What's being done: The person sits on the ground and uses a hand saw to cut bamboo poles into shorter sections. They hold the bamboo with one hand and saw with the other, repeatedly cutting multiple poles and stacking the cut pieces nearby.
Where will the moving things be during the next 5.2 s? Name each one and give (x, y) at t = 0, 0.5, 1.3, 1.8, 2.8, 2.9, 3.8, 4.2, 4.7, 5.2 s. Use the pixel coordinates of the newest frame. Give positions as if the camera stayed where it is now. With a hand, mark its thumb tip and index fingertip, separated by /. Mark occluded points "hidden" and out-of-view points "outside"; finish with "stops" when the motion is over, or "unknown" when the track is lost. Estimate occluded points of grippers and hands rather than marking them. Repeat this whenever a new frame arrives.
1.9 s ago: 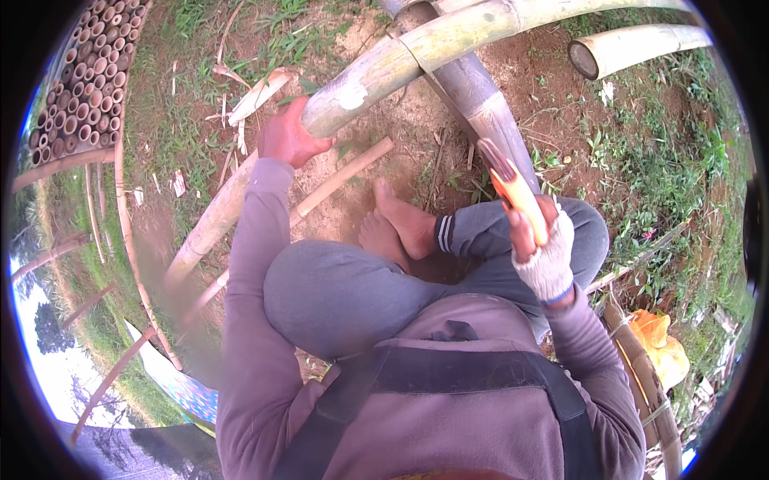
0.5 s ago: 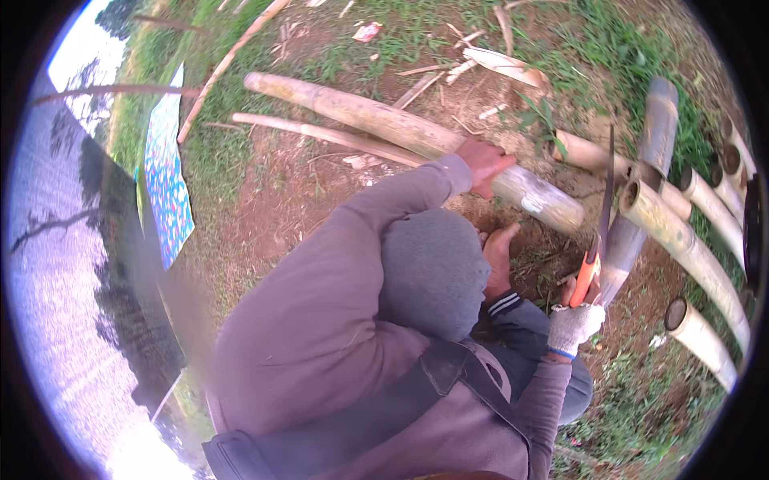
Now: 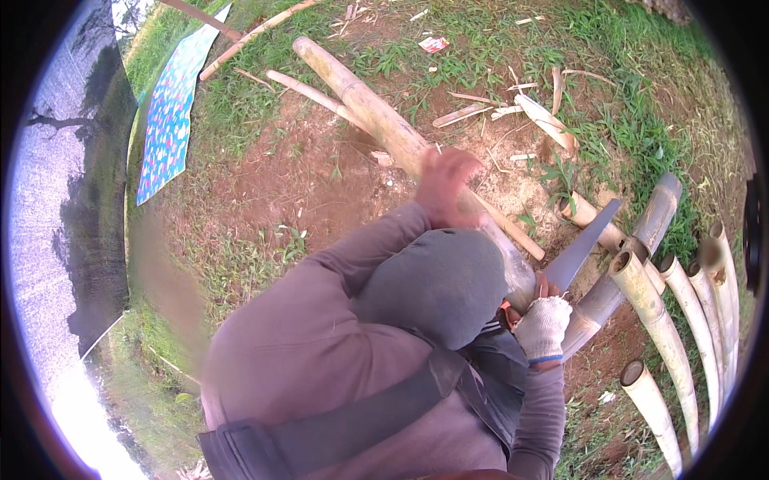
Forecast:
hand saw with orange handle: (562, 270) (554, 274) (550, 278) (547, 281) (549, 274) (552, 279) (558, 282) (558, 282) (550, 279) (551, 282)
shorter bamboo section: (411, 154) (379, 175) (308, 223) (279, 221) hidden hidden hidden hidden hidden (271, 231)
long yellow-green bamboo pole: (667, 342) (667, 342) (667, 342) (667, 342) (678, 373) (682, 387) (677, 324) (624, 269) (617, 231) (593, 195)
thin split bamboo stick: (402, 156) (402, 156) (402, 156) (402, 156) (402, 156) (402, 156) (402, 156) (402, 156) (402, 156) (438, 164)
left hand: (475, 203)/(478, 158) (385, 162)/(384, 162) (375, 239)/(379, 200) (334, 224)/(327, 192) (607, 280)/(639, 258) (609, 288)/(642, 268) (393, 121)/(380, 93) (422, 78)/(434, 86) (440, 71)/(442, 85) (457, 200)/(466, 185)
right hand: (514, 315)/(543, 274) (512, 321)/(532, 282) (527, 320)/(542, 303) (526, 322)/(540, 311) (513, 316)/(518, 311) (520, 322)/(526, 317) (647, 293)/(635, 259) (498, 261)/(512, 244) (500, 327)/(516, 322) (508, 321)/(529, 307)

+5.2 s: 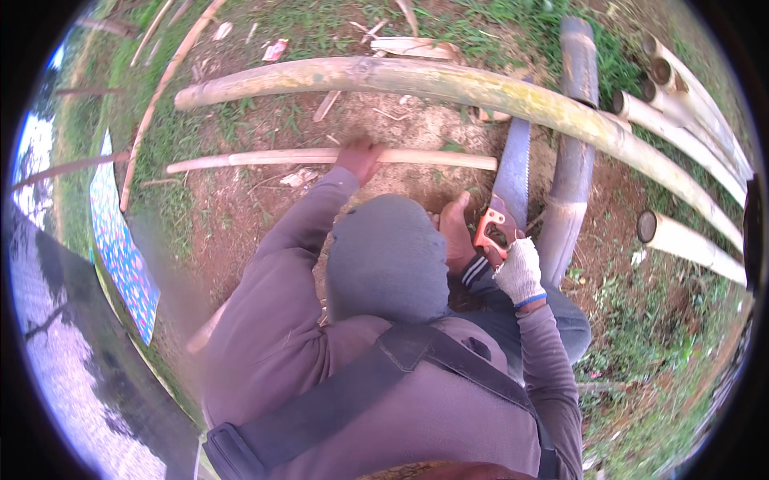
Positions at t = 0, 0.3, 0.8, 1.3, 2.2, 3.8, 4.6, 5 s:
hand saw with orange handle: (509, 192) (500, 195) (500, 195) (500, 195) (505, 188) (648, 245) (642, 228) (630, 244)
long yellow-green bamboo pole: (517, 98) (517, 98) (517, 98) (517, 98) (565, 116) (577, 114) (557, 111) (560, 110)
thin split bamboo stick: (330, 156) (310, 165) (334, 103) (360, 89) (448, 68) (469, 68) stops
left hand: (381, 168)/(382, 150) (406, 182)/(405, 162) (472, 147)/(468, 125) (487, 134)/(489, 107) (511, 123)/(530, 75) (539, 121)/(557, 87) stops
right hand: (490, 251)/(504, 226) (480, 196)/(492, 160) (540, 167)/(547, 146) (558, 152)/(567, 131) (478, 253)/(481, 242) (609, 244)/(624, 233) (601, 243)/(615, 231) (593, 267)/(611, 256)

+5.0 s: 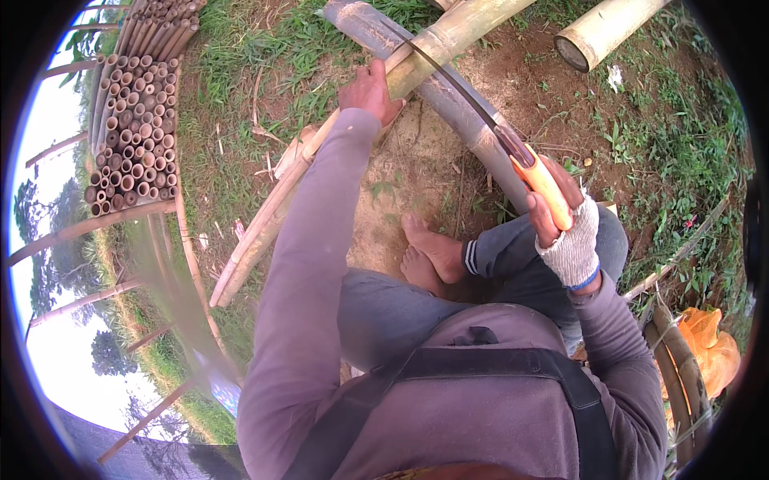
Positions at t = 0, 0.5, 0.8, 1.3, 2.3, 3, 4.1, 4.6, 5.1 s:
hand saw with orange handle: (502, 132) (458, 90) (451, 84) (437, 77) (484, 111) (473, 133) (415, 115) (408, 116) (412, 126)
long yellow-green bamboo pole: (411, 66) (396, 74) (396, 74) (396, 74) (397, 69) (411, 71) (381, 81) (374, 85) (374, 87)
thin split bamboo stick: (306, 156) (273, 193) (285, 219) (293, 292) (306, 263) stops
left hand: (399, 103)/(375, 70) (367, 127)/(370, 106) (389, 192)/(394, 175) (363, 232)/(353, 226) (344, 145)/(322, 112) (347, 160)/(319, 130) (338, 156)/(310, 136) stops
right hand: (521, 181)/(532, 146) (481, 126)/(487, 97) (484, 120)/(491, 91) (479, 112)/(485, 87) (552, 173)/(553, 137) (509, 190)/(520, 153) (461, 165)/(472, 130) (450, 169)/(463, 132) (448, 173)/(458, 138)

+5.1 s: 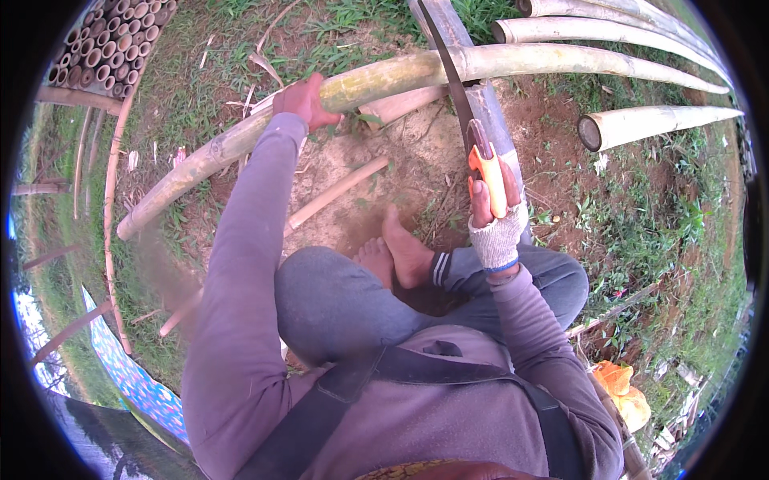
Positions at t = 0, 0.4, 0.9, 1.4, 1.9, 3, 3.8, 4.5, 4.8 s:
hand saw with orange handle: (470, 125) (481, 157) (474, 145) (477, 166) (571, 145) (583, 224) stops
long yellow-green bamboo pole: (406, 73) (406, 72) (420, 70) (427, 81) (434, 82) (464, 79) (464, 105) (421, 70) (414, 75)
left hand: (339, 117)/(318, 87) (339, 119)/(318, 87) (253, 106)/(237, 117) (248, 121)/(235, 134) (263, 163)/(245, 137) (257, 173)/(235, 145) (267, 199)/(235, 174) (262, 160)/(236, 136) (268, 157)/(245, 120)
right hand: (477, 181)/(498, 155) (487, 211)/(509, 183) (476, 184)/(501, 154) (474, 205)/(501, 176) (569, 206)/(589, 192) (461, 97)/(453, 108) (449, 91)/(447, 92) (425, 61)/(429, 74) (526, 185)/(534, 174)

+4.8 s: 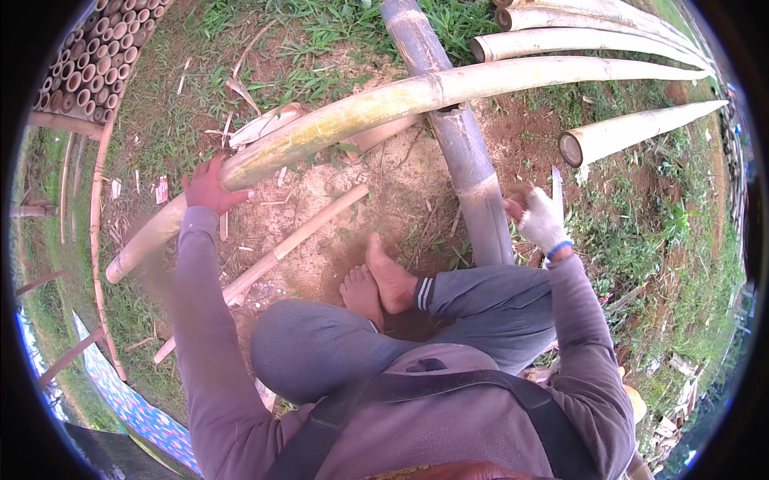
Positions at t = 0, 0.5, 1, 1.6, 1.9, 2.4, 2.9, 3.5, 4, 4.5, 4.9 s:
hand saw with orange handle: (558, 194) (558, 194) (586, 276) (563, 254) (567, 259) (591, 247) (462, 147) (459, 165) (452, 146) (447, 133) (441, 80)
long yellow-green bamboo pole: (390, 102) (379, 95) (378, 91) (389, 95) (398, 92) (384, 95) (376, 99) stops
left hand: (248, 190)/(223, 152) (259, 175)/(244, 143) (265, 173)/(248, 137) (265, 175)/(258, 140) (262, 177)/(253, 142) (274, 169)/(261, 133) (278, 168)/(265, 134) (282, 169)/(265, 135) (277, 167)/(265, 134) (276, 168)/(263, 134) (281, 163)/(269, 129)
right hand: (507, 206)/(515, 193) (493, 268)/(496, 270) (371, 248)/(349, 275) (374, 240)/(369, 238) (561, 298)/(563, 290) (614, 316)/(618, 300) (481, 213)/(493, 199) (479, 238)/(496, 209) (476, 215)/(492, 189) (465, 198)/(480, 172) (452, 135)/(462, 115)

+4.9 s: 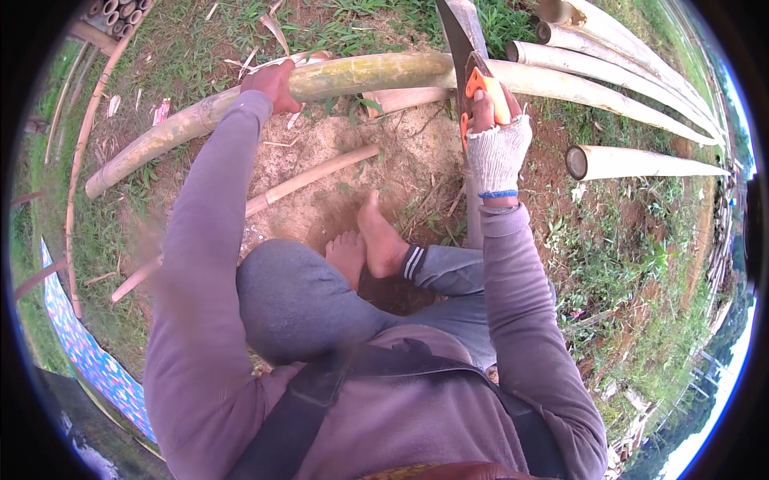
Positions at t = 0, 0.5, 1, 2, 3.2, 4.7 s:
right hand: (479, 108)/(490, 94) (475, 118)/(490, 104) (477, 87)/(485, 95) (485, 125)/(490, 126) (475, 126)/(482, 116) (464, 116)/(481, 109)

